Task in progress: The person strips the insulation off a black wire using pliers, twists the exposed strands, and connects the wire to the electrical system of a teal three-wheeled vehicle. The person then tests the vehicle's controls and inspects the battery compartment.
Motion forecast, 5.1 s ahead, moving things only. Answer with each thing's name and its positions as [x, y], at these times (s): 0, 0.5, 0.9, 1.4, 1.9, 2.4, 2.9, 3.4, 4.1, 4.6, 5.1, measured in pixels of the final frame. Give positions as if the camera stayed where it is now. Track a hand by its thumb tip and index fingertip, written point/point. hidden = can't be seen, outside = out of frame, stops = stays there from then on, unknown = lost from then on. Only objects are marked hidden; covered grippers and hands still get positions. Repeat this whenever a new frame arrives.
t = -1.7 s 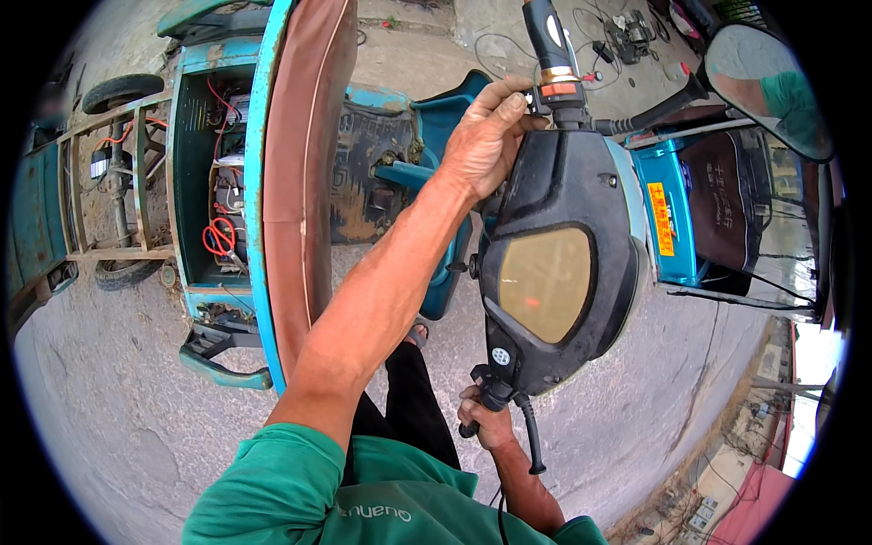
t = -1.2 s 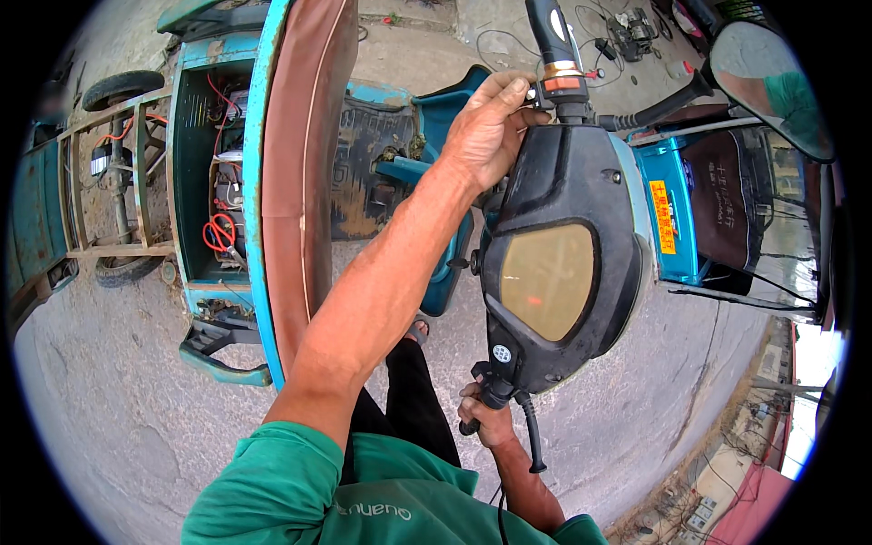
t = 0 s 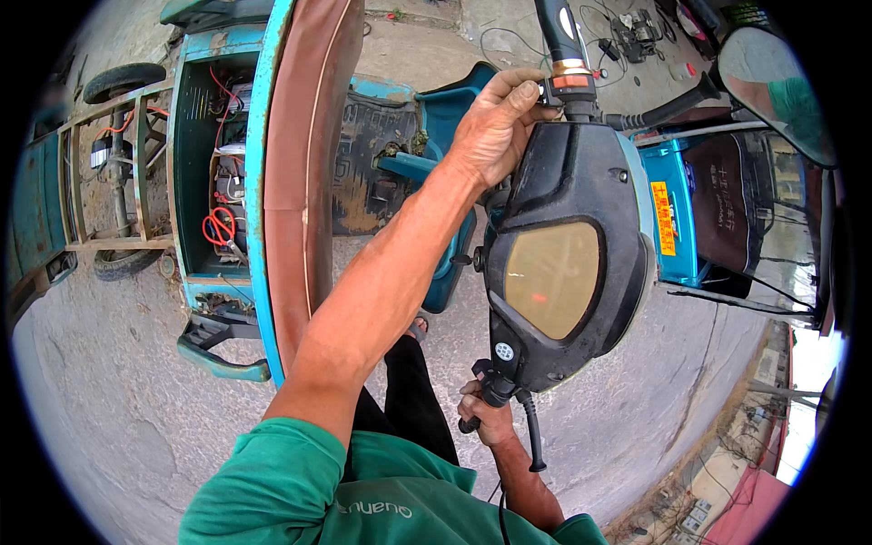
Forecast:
left hand: [533, 87]/[537, 78] [527, 77]/[540, 76] [530, 82]/[541, 76] [535, 89]/[544, 77] [532, 81]/[544, 80] [538, 77]/[545, 78] [521, 92]/[526, 79] [506, 111]/[524, 107] [534, 87]/[553, 94] [531, 88]/[548, 93] [512, 85]/[542, 95]

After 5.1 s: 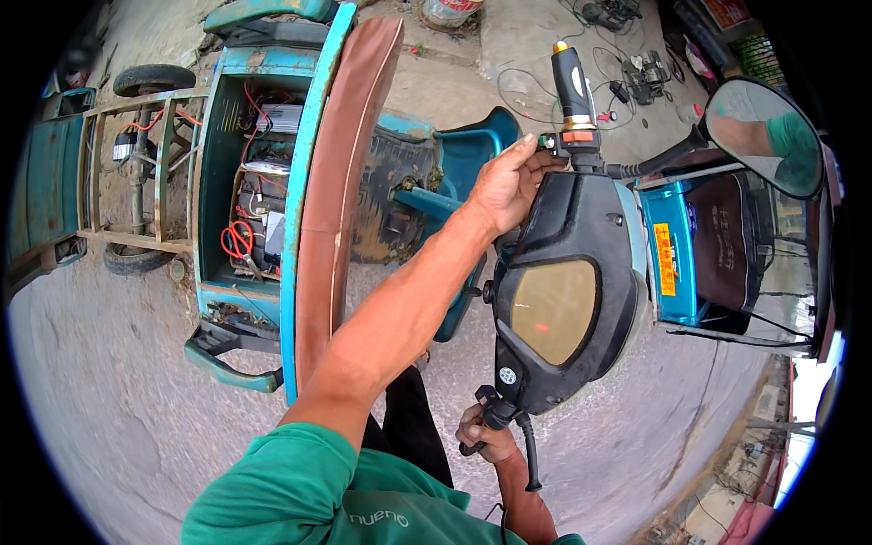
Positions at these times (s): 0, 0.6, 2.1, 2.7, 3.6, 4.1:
black throttle twist grip: [477, 439] [483, 438] [495, 439] stops
left hand: [527, 134]/[553, 143] [432, 215]/[449, 207] [334, 408]/[339, 401] [385, 453]/[380, 452] [507, 387]/[497, 388] [558, 366]/[553, 366]
right hand: [472, 430]/[470, 414] [461, 423]/[460, 413] [476, 428]/[473, 417] [568, 449]/[565, 450] [605, 429]/[601, 430] [668, 327]/[667, 327]

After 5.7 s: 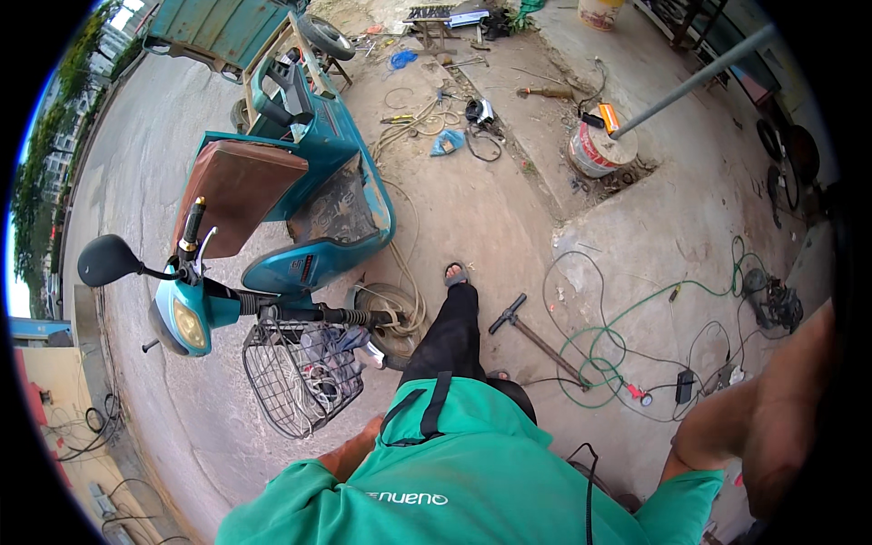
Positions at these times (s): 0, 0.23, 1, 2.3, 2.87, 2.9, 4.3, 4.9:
left hand: [395, 418]/[397, 417] [394, 386]/[395, 382] [399, 289]/[404, 295] [379, 242]/[386, 247] [256, 254]/[264, 252] [250, 255]/[260, 251] [221, 261]/[238, 269] [241, 269]/[257, 268]

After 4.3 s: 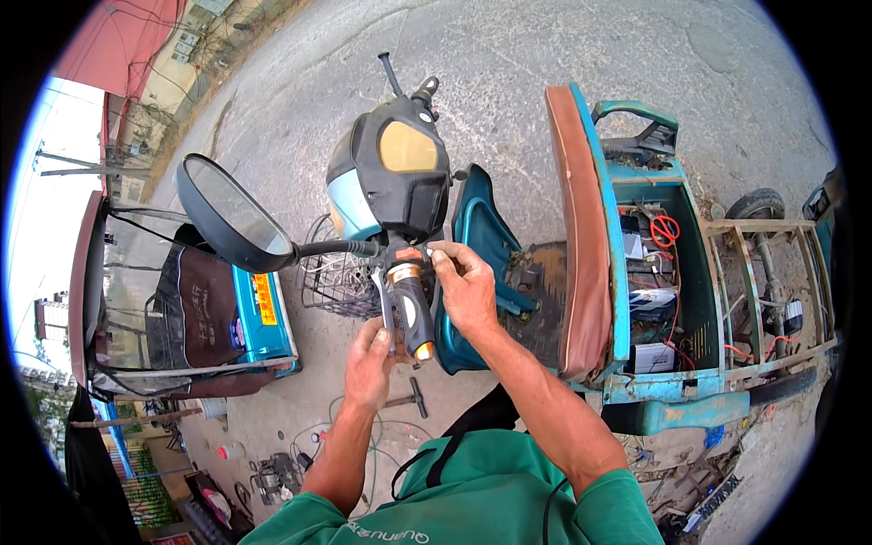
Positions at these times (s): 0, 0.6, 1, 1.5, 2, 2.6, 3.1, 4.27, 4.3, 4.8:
left hand: [383, 328]/[397, 320] [373, 346]/[399, 338] [418, 387]/[426, 388] [410, 398]/[411, 402] [430, 377]/[430, 380] [478, 419]/[475, 417] [636, 466]/[644, 453] [671, 409]/[656, 395] [673, 405]/[655, 396] [677, 396]/[653, 394]
right hand: [437, 256]/[433, 251] [435, 259]/[432, 253] [441, 278]/[442, 265] [484, 404]/[484, 396] [538, 441]/[536, 432] [581, 515]/[582, 506] [622, 534]/[622, 528] [715, 363]/[716, 359] [713, 363]/[714, 359] [706, 367]/[711, 363]

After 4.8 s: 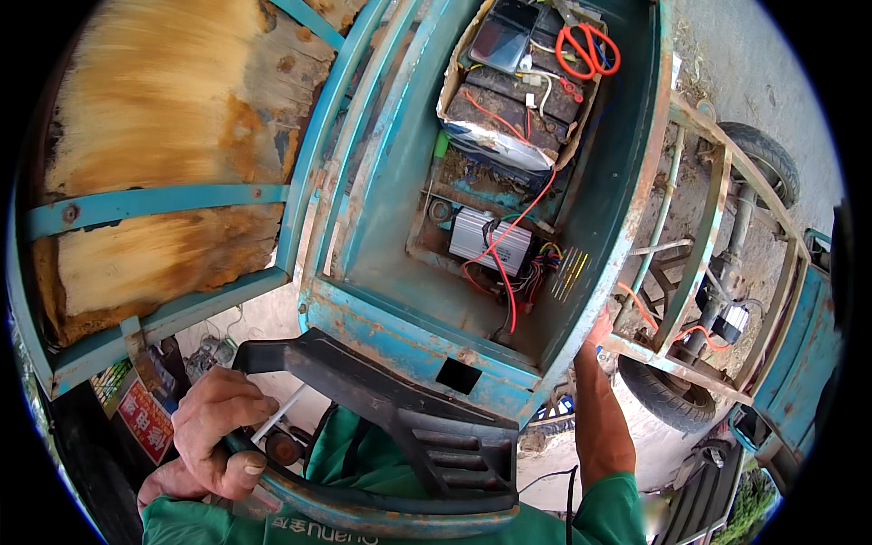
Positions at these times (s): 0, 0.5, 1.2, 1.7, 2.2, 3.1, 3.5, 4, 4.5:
left hand: [264, 465]/[263, 407] [263, 467]/[258, 413] [267, 431]/[262, 414] [267, 438]/[261, 417] [269, 438]/[262, 418] [261, 442]/[256, 417] [267, 429]/[260, 420] [266, 431]/[263, 416] [267, 462]/[258, 417]

